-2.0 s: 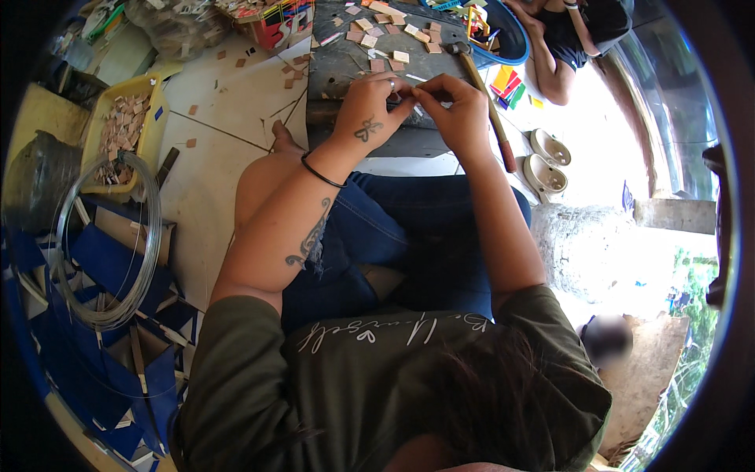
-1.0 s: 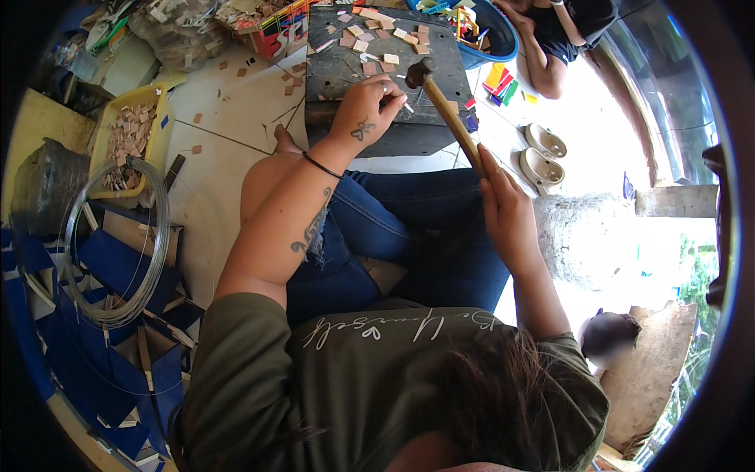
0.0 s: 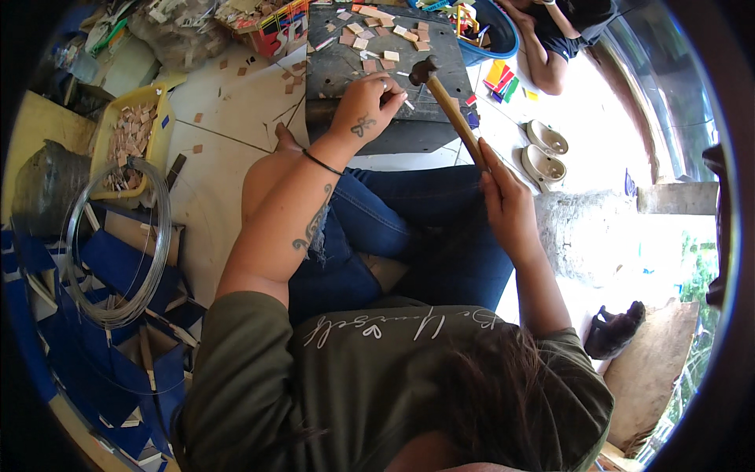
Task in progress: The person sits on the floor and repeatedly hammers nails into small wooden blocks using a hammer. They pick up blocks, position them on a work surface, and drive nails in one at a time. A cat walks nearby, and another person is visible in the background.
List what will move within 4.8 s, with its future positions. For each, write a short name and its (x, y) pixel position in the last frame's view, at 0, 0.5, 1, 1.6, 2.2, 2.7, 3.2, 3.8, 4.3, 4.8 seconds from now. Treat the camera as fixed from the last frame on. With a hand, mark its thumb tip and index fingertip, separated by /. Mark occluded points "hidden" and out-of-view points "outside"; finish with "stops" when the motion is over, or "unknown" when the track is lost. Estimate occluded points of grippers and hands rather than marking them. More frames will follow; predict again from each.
hammer with wooden handle: (460, 125) (457, 124) (470, 130) (474, 120) (450, 60) stops
small wooden block: hidden hidden (393, 109) (374, 99) hidden hidden hidden hidden hidden hidden
thin metal nail: hidden hidden hidden hidden hidden hidden (451, 90) (429, 91) (409, 93) (403, 93)
left hand: (403, 94)/(396, 96) (403, 96)/(396, 97) (396, 113)/(390, 107) (379, 103)/(375, 92) (130, 139)/(122, 136) (323, 34)/(317, 18) (393, 26)/(389, 19) (400, 104)/(396, 99) (402, 104)/(396, 101) (406, 98)/(399, 95)
right hand: (485, 178)/(484, 143) (482, 176)/(480, 142) (482, 182)/(483, 151) (480, 166)/(482, 135) (446, 98)/(437, 78) (424, 95)/(427, 94) (445, 91)/(447, 85) (428, 94)/(430, 86) (415, 89)/(420, 87) (406, 88)/(413, 83)

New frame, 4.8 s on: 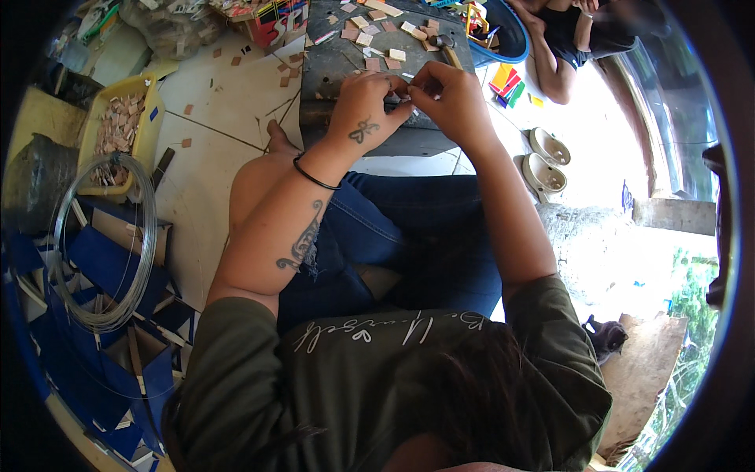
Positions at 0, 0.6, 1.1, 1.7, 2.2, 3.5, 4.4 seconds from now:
hammer with wooden handle: (458, 66) (479, 97) (486, 126) (476, 135) (472, 134) (462, 81) (462, 81)
left hand: (411, 102)/(403, 98) (415, 98)/(407, 98) (415, 98)/(405, 99) (415, 99)/(405, 99) (413, 100)/(404, 100) (272, 31)/(266, 10) (405, 103)/(404, 96)
right hand: (412, 91)/(419, 86) (490, 134)/(496, 111) (512, 198)/(511, 163) (509, 198)/(506, 166) (508, 194)/(508, 161) (416, 86)/(417, 87) (445, 100)/(441, 93)

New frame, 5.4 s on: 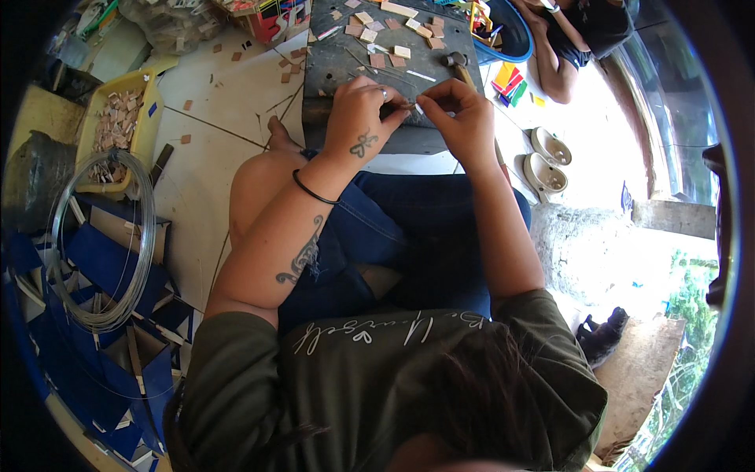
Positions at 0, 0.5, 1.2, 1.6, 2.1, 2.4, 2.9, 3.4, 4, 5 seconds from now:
hammer with wooden handle: (467, 81) (467, 81) (467, 81) (467, 81) (467, 81) (467, 81) (467, 81) (467, 81) (467, 81) (478, 111)
thin metal nail: (414, 104) (413, 103) (414, 102) (412, 102) (422, 106) (442, 96) (427, 98) (423, 100) (419, 102) hidden
left hand: (408, 113)/(403, 106) (407, 112)/(403, 105) (408, 113)/(402, 106) (406, 112)/(399, 104) (416, 115)/(409, 104) (411, 114)/(411, 102) (414, 112)/(410, 104) (415, 111)/(408, 107) (413, 110)/(406, 102) (423, 96)/(413, 98)
right hand: (421, 100)/(426, 99) (420, 98)/(426, 97) (418, 98)/(426, 95) (418, 98)/(424, 96) (428, 107)/(431, 103) (446, 101)/(445, 97) (438, 98)/(443, 93) (432, 97)/(440, 96) (426, 96)/(433, 94) (484, 146)/(494, 120)

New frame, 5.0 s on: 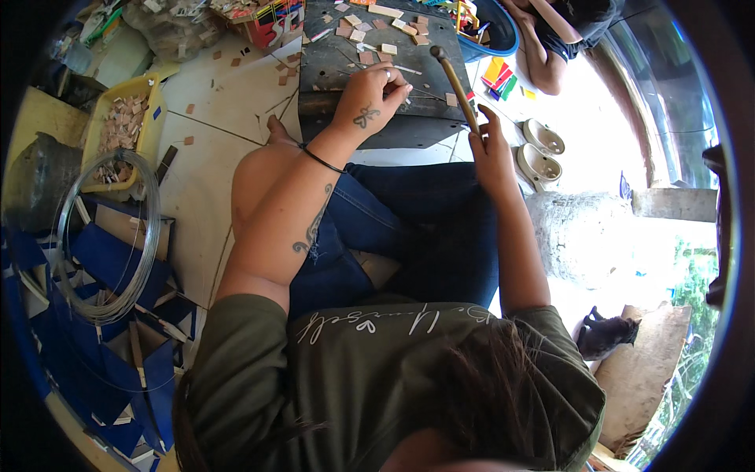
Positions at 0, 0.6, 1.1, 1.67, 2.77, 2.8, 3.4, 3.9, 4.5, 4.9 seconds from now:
hammer with wooden handle: (464, 99) (460, 115) (462, 106) (435, 61) stops
small wooden block: hidden hidden hidden (390, 100) hidden hidden (403, 92) (408, 96) (414, 100) (422, 100)
left hand: (410, 88)/(401, 90) (408, 90)/(399, 91) (407, 89)/(398, 91) (401, 99)/(395, 100) (407, 98)/(404, 108) (407, 97)/(405, 107) (411, 92)/(413, 100) (417, 103)/(417, 112) (412, 100)/(411, 107) (417, 104)/(424, 119)
right hand: (472, 133)/(480, 108) (480, 169)/(479, 125) (480, 162)/(480, 122) (427, 103)/(435, 80) (427, 67)/(421, 79) (426, 67)/(422, 79) (428, 76)/(438, 84) (428, 82)/(438, 94) (428, 83)/(438, 96) (428, 86)/(430, 96)

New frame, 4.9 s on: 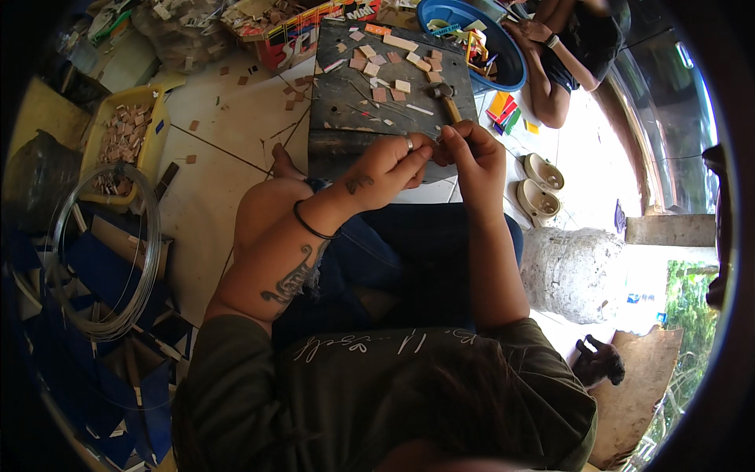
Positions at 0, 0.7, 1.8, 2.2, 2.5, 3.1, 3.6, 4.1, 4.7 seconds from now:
small wooden block: (434, 146) (435, 149) (432, 149) (433, 150) (434, 153) (411, 129) (410, 140) (411, 140) (408, 132)
thin metal nail: (436, 139) (439, 141) (438, 143) (438, 143) (438, 142) (440, 127) (424, 135) (419, 135) hidden
left hand: (429, 151)/(434, 166) (425, 153)/(431, 161) (424, 149)/(429, 155) (427, 151)/(432, 163) (427, 152)/(430, 168) (412, 139)/(420, 123) (409, 144)/(405, 136) (408, 144)/(403, 138) (418, 136)/(411, 134)
right hand: (441, 132)/(442, 142) (443, 128)/(437, 139) (444, 130)/(441, 135) (445, 127)/(437, 140) (446, 129)/(436, 144) (455, 119)/(454, 117) (434, 132)/(440, 126) (427, 133)/(433, 127) (422, 132)/(431, 125)

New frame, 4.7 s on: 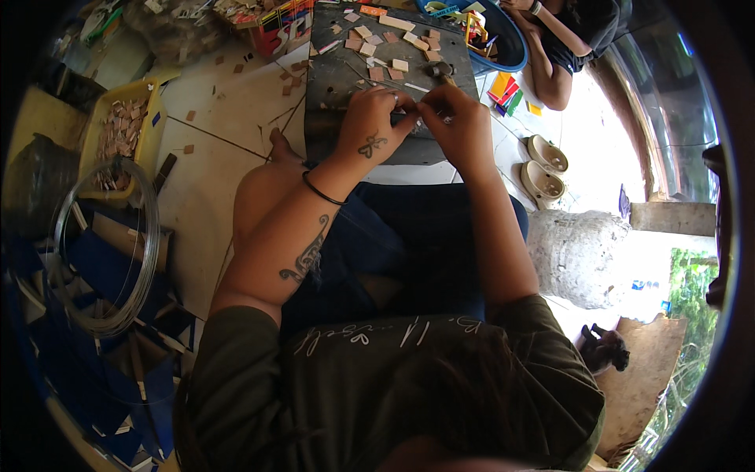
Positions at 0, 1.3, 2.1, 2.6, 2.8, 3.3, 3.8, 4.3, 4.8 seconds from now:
hammer with wooden handle: (452, 83) (487, 142) (493, 135) (481, 148) (465, 158) (466, 159) (456, 160) stops
left hand: (417, 114)/(411, 113) (416, 114)/(405, 115) (415, 112)/(407, 113) (399, 123)/(394, 111) (396, 126)/(391, 113) (389, 122)/(392, 114) (391, 118)/(394, 110) stops
right hand: (422, 110)/(431, 103) (500, 205)/(507, 163) (500, 201)/(508, 162) (486, 203)/(492, 171) (477, 208)/(484, 175) (476, 209)/(480, 174) (474, 209)/(474, 173) (472, 208)/(471, 173) (472, 206)/(469, 170)

